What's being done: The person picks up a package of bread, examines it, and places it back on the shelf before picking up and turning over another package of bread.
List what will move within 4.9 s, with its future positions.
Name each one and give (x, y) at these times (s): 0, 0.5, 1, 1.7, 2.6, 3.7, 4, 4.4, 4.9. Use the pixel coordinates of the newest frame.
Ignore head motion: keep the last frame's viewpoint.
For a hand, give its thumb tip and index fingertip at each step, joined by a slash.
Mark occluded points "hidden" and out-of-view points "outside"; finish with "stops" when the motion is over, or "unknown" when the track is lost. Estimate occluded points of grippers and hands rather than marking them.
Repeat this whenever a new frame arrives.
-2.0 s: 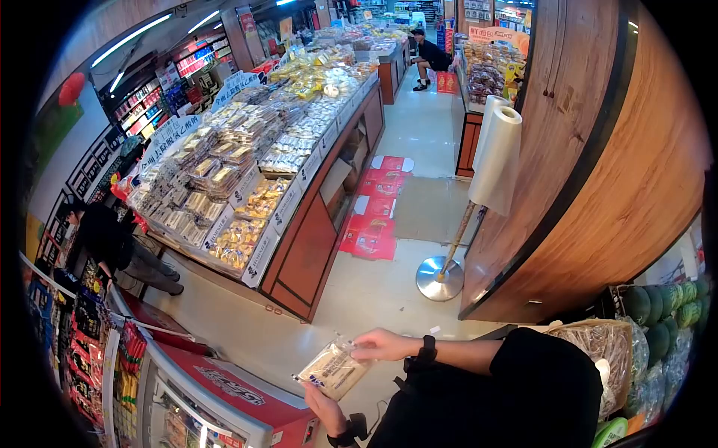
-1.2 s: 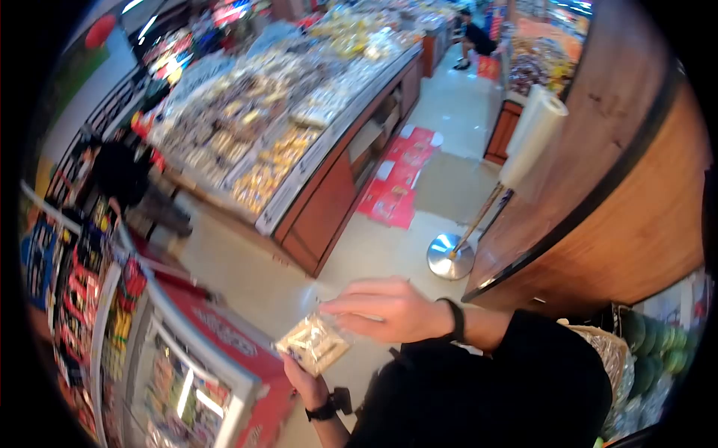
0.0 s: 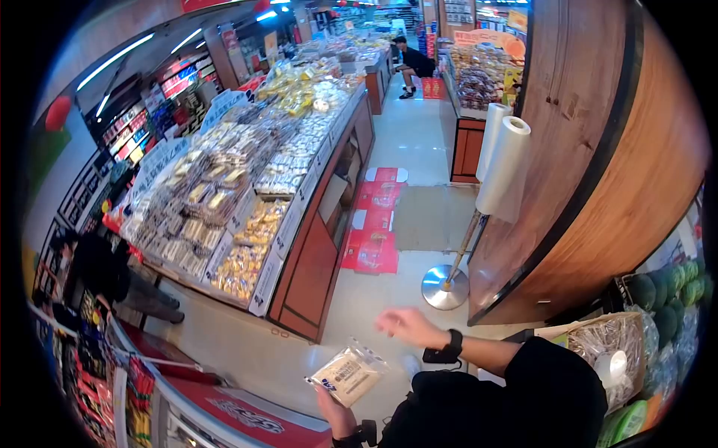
clear-wrapped sandwich bread package: (347, 375) (339, 318) (313, 315) (338, 343) (367, 416) (341, 423) (330, 425) (315, 423) (294, 435)
left hand: (313, 386)/(325, 372) (311, 329)/(312, 325) (290, 314)/(293, 316) (246, 321)/(255, 315) (344, 420)/(344, 422) (327, 443)/(323, 439) (309, 435)/(307, 432) (296, 437)/(299, 432) (276, 442)/(279, 437)
right hand: (380, 320)/(379, 322) (349, 302)/(346, 297) (320, 306)/(324, 298) (348, 334)/(351, 335) (374, 389)/(367, 400) (351, 399)/(347, 408) (344, 395)/(338, 404) (333, 393)/(325, 402) (307, 412)/(305, 419)

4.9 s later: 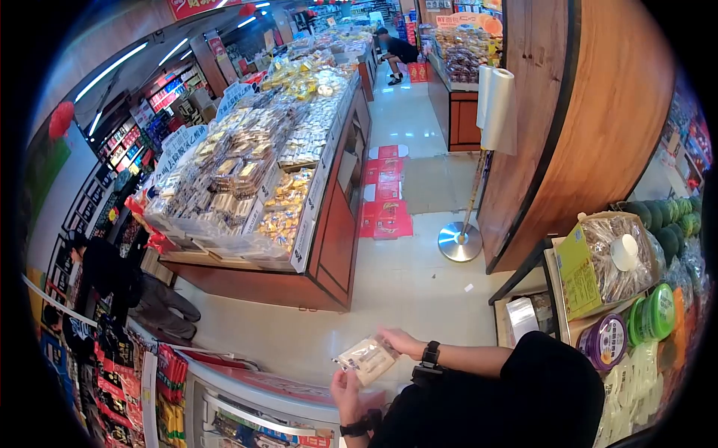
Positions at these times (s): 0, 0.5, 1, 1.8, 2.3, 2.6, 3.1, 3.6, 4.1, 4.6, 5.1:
clear-wrapped sandwich bread package: (366, 360) (377, 345) (353, 385) outside outside outside outside outside outside stops
left hand: (348, 371)/(350, 367) (357, 352)/(367, 349) (341, 406)/(350, 406) outside outside outside outside outside outside outside outside
right hand: (379, 325)/(373, 341) (382, 322)/(378, 334) (348, 364)/(350, 368) outside outside outside outside outside outside outside outside

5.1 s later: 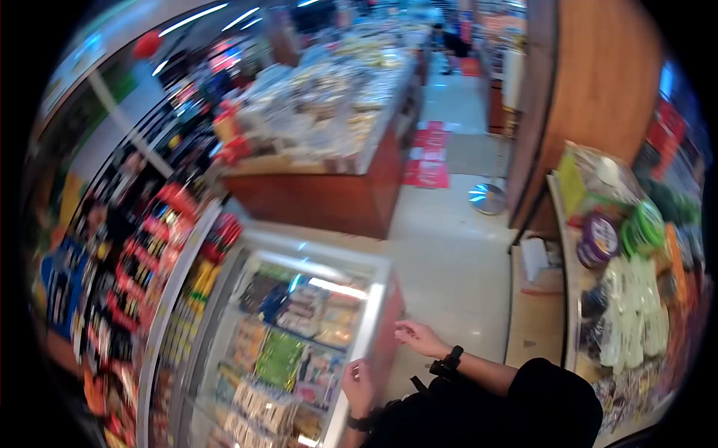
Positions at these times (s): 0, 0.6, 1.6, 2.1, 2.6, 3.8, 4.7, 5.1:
left hand: (362, 364)/(364, 361) (447, 265)/(448, 267) (441, 149)/(442, 153) (440, 112)/(440, 115) (417, 87)/(412, 85) (394, 87)/(390, 88) (321, 121)/(316, 126) (320, 121)/(315, 128)
right hand: (399, 335)/(396, 325) (482, 269)/(478, 269) (470, 160)/(468, 163) (460, 101)/(459, 100) (435, 81)/(434, 81) (403, 75)/(402, 76) (323, 115)/(322, 115) (323, 114)/(322, 115)

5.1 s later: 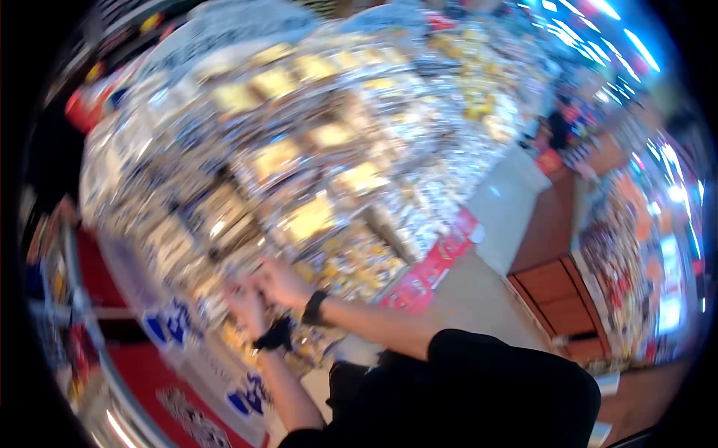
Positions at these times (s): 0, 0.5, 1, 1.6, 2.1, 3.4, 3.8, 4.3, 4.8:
clear-wrapped sandwich bread package: (243, 267) (303, 308) (459, 323) (453, 383) (448, 429) outside outside (461, 442) (484, 402)
left hand: (247, 275)/(231, 276) (302, 329)/(271, 319) (459, 337)/(452, 324) (463, 407)/(455, 401) outside/(442, 444) outside outside outside (489, 418)/(476, 405)
right hand: (256, 278)/(260, 257) (358, 315)/(354, 288) (500, 330)/(489, 321) (490, 372)/(482, 377) (491, 427)/(482, 427) outside outside (502, 443)/(499, 437) (533, 398)/(521, 397)

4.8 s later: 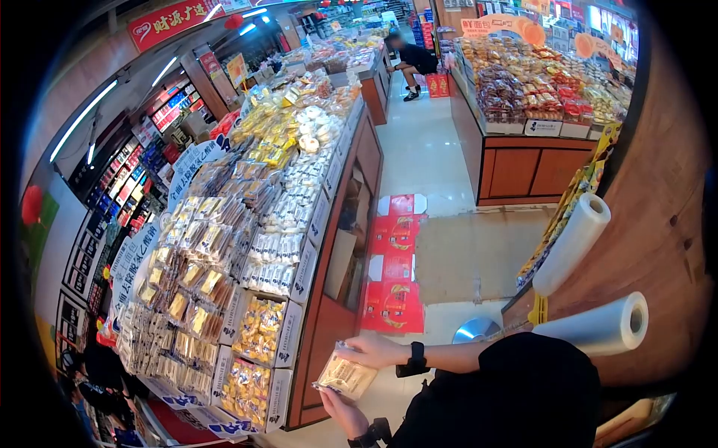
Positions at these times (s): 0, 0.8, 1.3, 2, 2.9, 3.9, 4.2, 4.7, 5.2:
clear-wrapped sandwich bread package: (347, 374) (321, 363) (300, 378) (303, 389) (318, 380) (378, 397) (370, 440) outside outside
left hand: (324, 390)/(325, 380) (301, 373)/(309, 365) (280, 384)/(287, 375) (288, 392)/(296, 386) (298, 384)/(311, 374) (359, 415)/(371, 409) outside outside outside
right hand: (341, 353)/(352, 356) (321, 345)/(327, 345) (300, 360)/(308, 361) (306, 380)/(314, 379) (326, 375)/(328, 373) (392, 397)/(390, 389) (380, 435)/(376, 432) outside outside

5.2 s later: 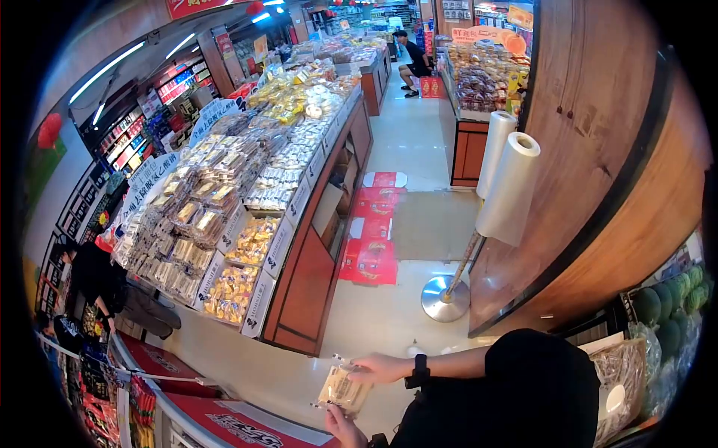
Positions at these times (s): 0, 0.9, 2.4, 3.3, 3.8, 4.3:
clear-wrapped sandwich bread package: (344, 389) outside hidden hidden hidden hidden
left hand: (334, 405)/(333, 396) outside unknown

